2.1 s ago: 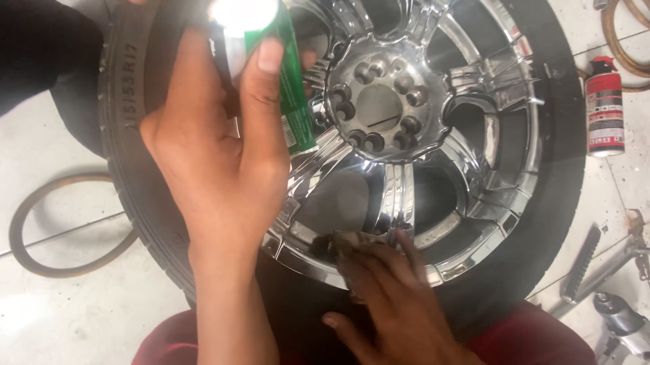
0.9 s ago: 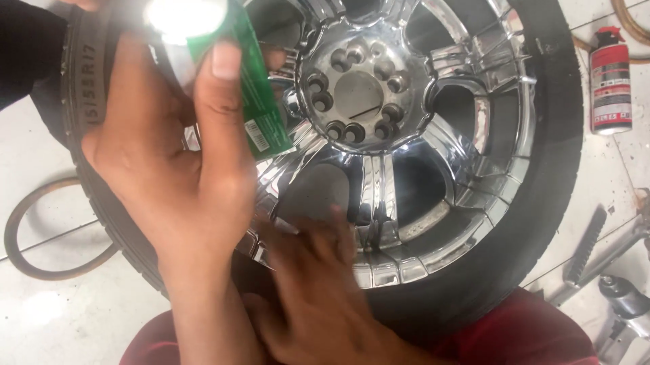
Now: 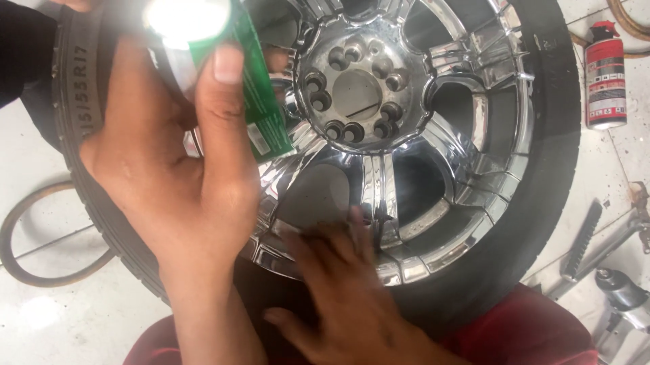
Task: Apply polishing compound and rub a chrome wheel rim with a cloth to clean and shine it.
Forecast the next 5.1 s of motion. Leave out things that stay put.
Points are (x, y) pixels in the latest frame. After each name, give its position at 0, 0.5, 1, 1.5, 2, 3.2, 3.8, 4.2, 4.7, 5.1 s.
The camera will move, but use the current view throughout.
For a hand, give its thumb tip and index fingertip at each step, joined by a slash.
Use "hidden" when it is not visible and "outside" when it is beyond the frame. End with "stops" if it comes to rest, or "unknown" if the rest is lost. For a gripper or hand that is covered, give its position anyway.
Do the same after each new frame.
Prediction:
green and white polish tube: (232, 73) (234, 82) (241, 67) (226, 80) (335, 146) (381, 193) hidden hidden hidden hidden
beige rag: (330, 238) (337, 240) (338, 233) (349, 239) (355, 244) (438, 240) (417, 254) (410, 257) (411, 262) (411, 263)
left hand: (217, 76)/(221, 61) (219, 64)/(217, 58) (217, 83)/(226, 65) (211, 52)/(207, 91) (332, 137)/(349, 101) (368, 198)/(393, 172) (303, 258)/(310, 225) (320, 222)/(301, 211) (333, 228)/(321, 211) (344, 238)/(337, 218)
right hand: (269, 321)/(278, 228) (290, 321)/(296, 243) (282, 327)/(310, 232) (304, 320)/(331, 232) (370, 251)/(355, 226) (405, 223)/(434, 171) (482, 183)/(436, 151) (471, 172)/(426, 146) (468, 174)/(425, 150) (465, 175)/(417, 154)

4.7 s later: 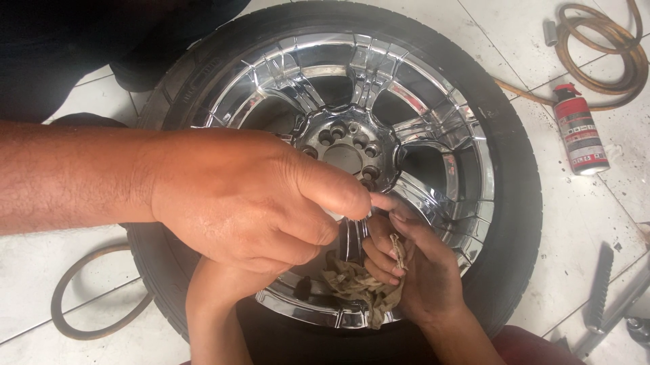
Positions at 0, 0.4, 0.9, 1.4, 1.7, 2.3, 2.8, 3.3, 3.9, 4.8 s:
green and white polish tube: hidden hidden (313, 206) (231, 162) (248, 157) (262, 152) (271, 151) stops
beige rag: (366, 286) (366, 287) (368, 286) (338, 271) hidden hidden hidden hidden hidden hidden
left hand: (295, 253)/(287, 241) (298, 257)/(293, 243) (308, 211)/(317, 186) (231, 152)/(232, 137) (246, 151)/(247, 135) (259, 156)/(245, 136) (263, 155)/(253, 135) (268, 157)/(257, 141) stops
right hand: (404, 215)/(371, 199) (401, 216)/(367, 202) (402, 216)/(368, 198) (341, 254)/(315, 225) (341, 278)/(287, 265) (329, 282)/(291, 268) (333, 277)/(306, 258) (331, 278)/(291, 265) (325, 273)/(281, 262) (325, 279)/(291, 272)

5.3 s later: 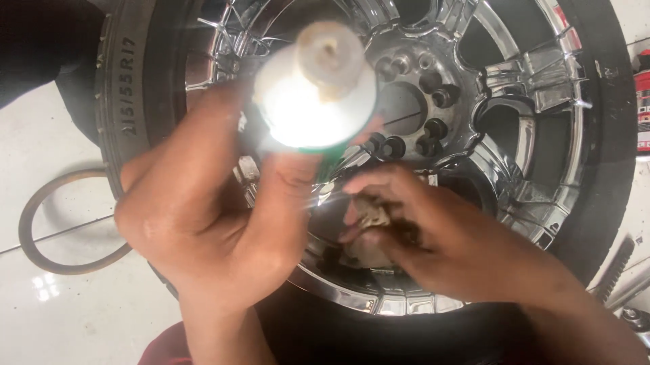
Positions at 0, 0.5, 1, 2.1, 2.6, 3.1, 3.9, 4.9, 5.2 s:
green and white polish tube: (317, 120) (392, 141) (378, 142) hidden hidden (287, 149) (197, 128) (237, 104) (260, 104)
beige rag: (370, 231) (354, 269) hidden (264, 263) (281, 250) (296, 238) (296, 238) hidden hidden
black cloth: hidden hidden hidden hidden (549, 325) outside (360, 8) (211, 1) (211, 1)
left hand: (310, 124)/(291, 89) (374, 171)/(363, 131) (363, 169)/(354, 122) unknown
right hand: (375, 242)/(346, 194) (318, 272)/(303, 251) (298, 269)/(296, 248) (384, 335)/(383, 303) (512, 328)/(540, 324) outside (357, 101)/outside (307, 285)/(292, 278) (291, 279)/(264, 273)

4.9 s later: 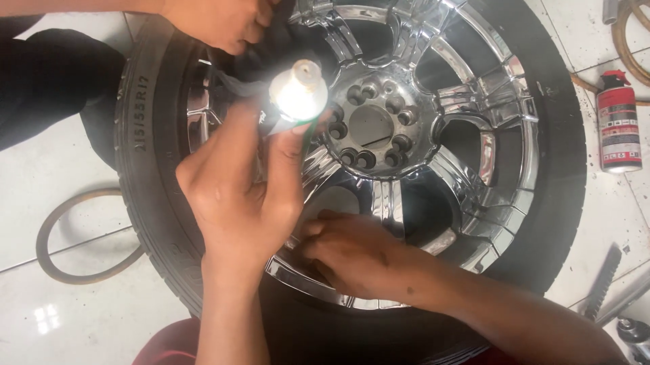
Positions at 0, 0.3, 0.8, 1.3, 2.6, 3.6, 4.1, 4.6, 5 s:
green and white polish tube: (292, 109) (305, 109) (306, 115) (300, 114) (333, 148) (337, 169) (304, 139) (260, 114) (274, 109)
beige rag: hidden hidden hidden hidden (396, 198) (411, 206) (392, 230) (384, 216) (383, 224)
left hand: (294, 112)/(289, 95) (303, 115)/(291, 91) (301, 124)/(286, 101) (293, 128)/(286, 102) (327, 156)/(333, 131) (324, 172)/(330, 162) (302, 149)/(309, 124) (265, 115)/(263, 94) (278, 113)/(274, 98)
right hand: (326, 269)/(313, 264) (313, 259)/(292, 253) (312, 260)/(293, 247) (311, 254)/(292, 239) (407, 168)/(417, 114) (369, 204)/(377, 143) (398, 204)/(373, 158) (317, 301)/(311, 252) (309, 309)/(304, 263)

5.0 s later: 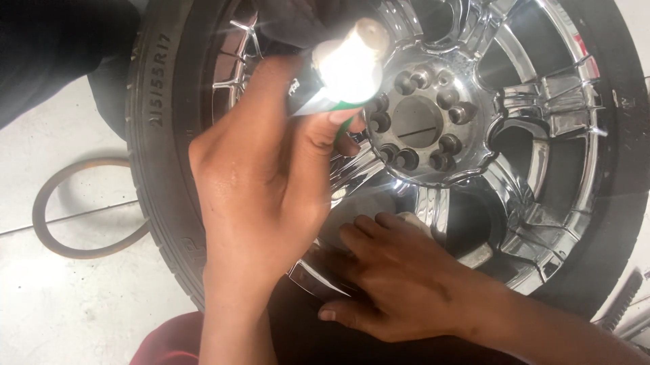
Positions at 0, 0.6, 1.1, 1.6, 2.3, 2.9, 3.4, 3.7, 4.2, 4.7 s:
green and white polish tube: (331, 89) (338, 92) (349, 89) (349, 92) (364, 87) (368, 90) (327, 64) (302, 61) (320, 53) (299, 57)
beige rag: (404, 225) (404, 237) (410, 233) (410, 234) (413, 233) (408, 242) (412, 224) (366, 230) hidden hidden
left hand: (337, 96)/(331, 75) (342, 96)/(334, 82) (350, 97)/(341, 83) (345, 97)/(337, 82) (347, 111)/(336, 70) (325, 138)/(316, 99) (306, 121)/(272, 57) (294, 139)/(245, 70) (311, 252)/(277, 210) (313, 229)/(303, 214)
right hand: (325, 321)/(318, 263) (309, 330)/(321, 253) (319, 334)/(328, 261) (309, 325)/(324, 252) (315, 322)/(325, 257) (340, 350)/(356, 277) (483, 190)/(475, 173) (339, 235)/(345, 223) (333, 269)/(321, 257) (338, 267)/(318, 248)

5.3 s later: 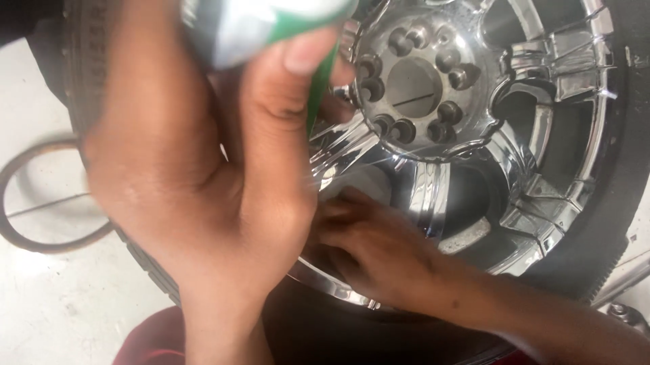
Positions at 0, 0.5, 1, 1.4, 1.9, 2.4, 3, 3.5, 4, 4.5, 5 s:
green and white polish tube: (276, 28) (370, 81) (362, 67) (355, 63) (360, 54) (403, 105) (391, 124) (376, 126) (371, 124) (373, 123) (380, 126)
left hand: (316, 110)/(276, 53) (362, 93)/(349, 62) (343, 102)/(343, 56) (335, 95)/(334, 53) (341, 87)/(329, 38) (388, 122)/(369, 87) (377, 151)/(373, 107) (372, 148)/(355, 125) (370, 143)/(352, 113) (368, 146)/(348, 131) (370, 146)/(347, 133)
right hand: (327, 260)/(309, 248) (320, 256)/(303, 233) (317, 246)/(303, 224) (322, 248)/(305, 221) (312, 251)/(297, 224) (303, 249)/(300, 223) (327, 260)/(311, 238) (320, 248)/(303, 228) (325, 250)/(306, 241) (328, 253)/(305, 242) (331, 265)/(311, 251)

